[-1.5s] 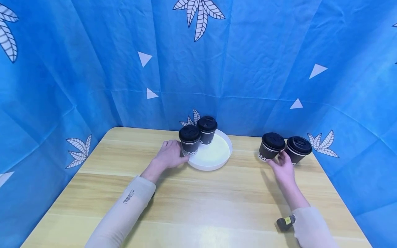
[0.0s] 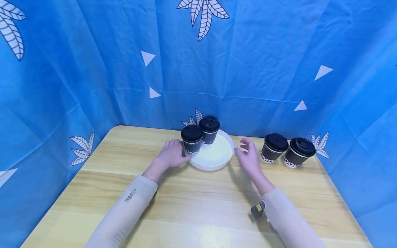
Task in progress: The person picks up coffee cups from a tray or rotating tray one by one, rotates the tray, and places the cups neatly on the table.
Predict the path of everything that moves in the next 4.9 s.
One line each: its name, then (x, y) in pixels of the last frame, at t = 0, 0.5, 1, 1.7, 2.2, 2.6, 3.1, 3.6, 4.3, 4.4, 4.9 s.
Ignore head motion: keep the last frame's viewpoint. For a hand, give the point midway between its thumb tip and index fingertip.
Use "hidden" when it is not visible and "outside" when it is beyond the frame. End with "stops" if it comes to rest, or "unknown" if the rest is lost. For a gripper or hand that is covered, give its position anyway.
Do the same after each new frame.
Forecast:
black lidded coffee cup: (192, 140) (192, 140) (192, 138) (193, 135) (194, 133) (195, 131) (197, 130) (200, 128) (203, 127) stops
black lidded coffee cup: (210, 130) (210, 130) (210, 130) (213, 130) (215, 131) (215, 131) (217, 132) (219, 134) (220, 136) stops
left hand: (185, 152) (184, 153) (182, 149) (184, 153) (183, 150) (183, 147) (183, 145) (184, 149) (183, 147) (183, 147) (183, 143)
right hand: (237, 144) (233, 147) (231, 150) (229, 154) (232, 149) (231, 146) (231, 150) (229, 155) (233, 150) stops

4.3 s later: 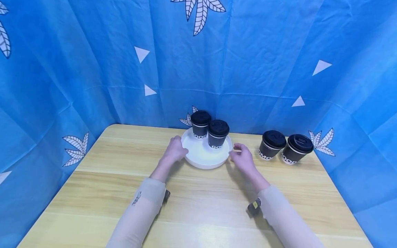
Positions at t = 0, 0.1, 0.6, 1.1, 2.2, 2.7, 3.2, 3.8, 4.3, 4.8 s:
black lidded coffee cup: (200, 125) (201, 125) (203, 124) (206, 123) (211, 123) stops
right hand: (231, 148) (231, 146) (229, 146) (228, 149) (229, 144) (222, 140) (218, 138) stops

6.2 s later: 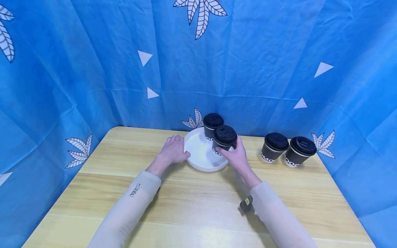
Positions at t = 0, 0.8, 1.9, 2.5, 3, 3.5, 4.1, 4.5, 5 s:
black lidded coffee cup: (224, 141) (228, 140) (240, 144) (247, 147) (252, 151) (257, 154) (264, 157) (269, 159) (276, 162)
right hand: (222, 141) (225, 140) (239, 144) (245, 147) (250, 151) (255, 154) (262, 156) (268, 160) (275, 161)

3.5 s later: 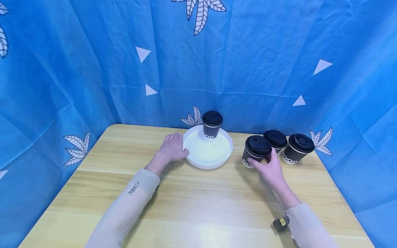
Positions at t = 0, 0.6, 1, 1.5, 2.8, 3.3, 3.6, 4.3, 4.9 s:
black lidded coffee cup: (256, 152) (263, 154) (267, 156) (274, 159) (297, 166) (306, 170) (310, 171) stops
right hand: (254, 152) (261, 154) (266, 157) (274, 159) (296, 165) (305, 168) (308, 169) (310, 172) (311, 171)

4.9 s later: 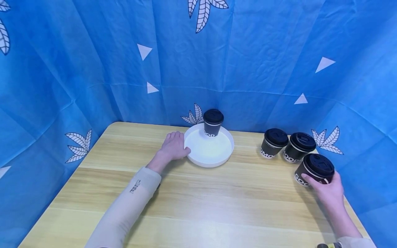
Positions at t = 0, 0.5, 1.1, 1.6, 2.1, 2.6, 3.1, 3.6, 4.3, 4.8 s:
black lidded coffee cup: (213, 123) (213, 123) (213, 123) (213, 123) (213, 123) (213, 123) (214, 123) (216, 124) (219, 126) (221, 126)
right hand: (313, 170) (323, 162) (307, 142) (267, 135) (239, 135) (232, 142) (231, 144) (230, 148) (232, 146) (232, 143)

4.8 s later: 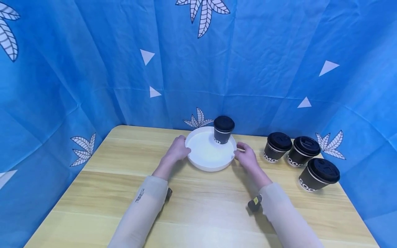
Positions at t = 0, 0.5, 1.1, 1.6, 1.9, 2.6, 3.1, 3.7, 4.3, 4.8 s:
black lidded coffee cup: (223, 130) (225, 131) (226, 132) (227, 134) (228, 135) (229, 137) (229, 138) (229, 140) stops

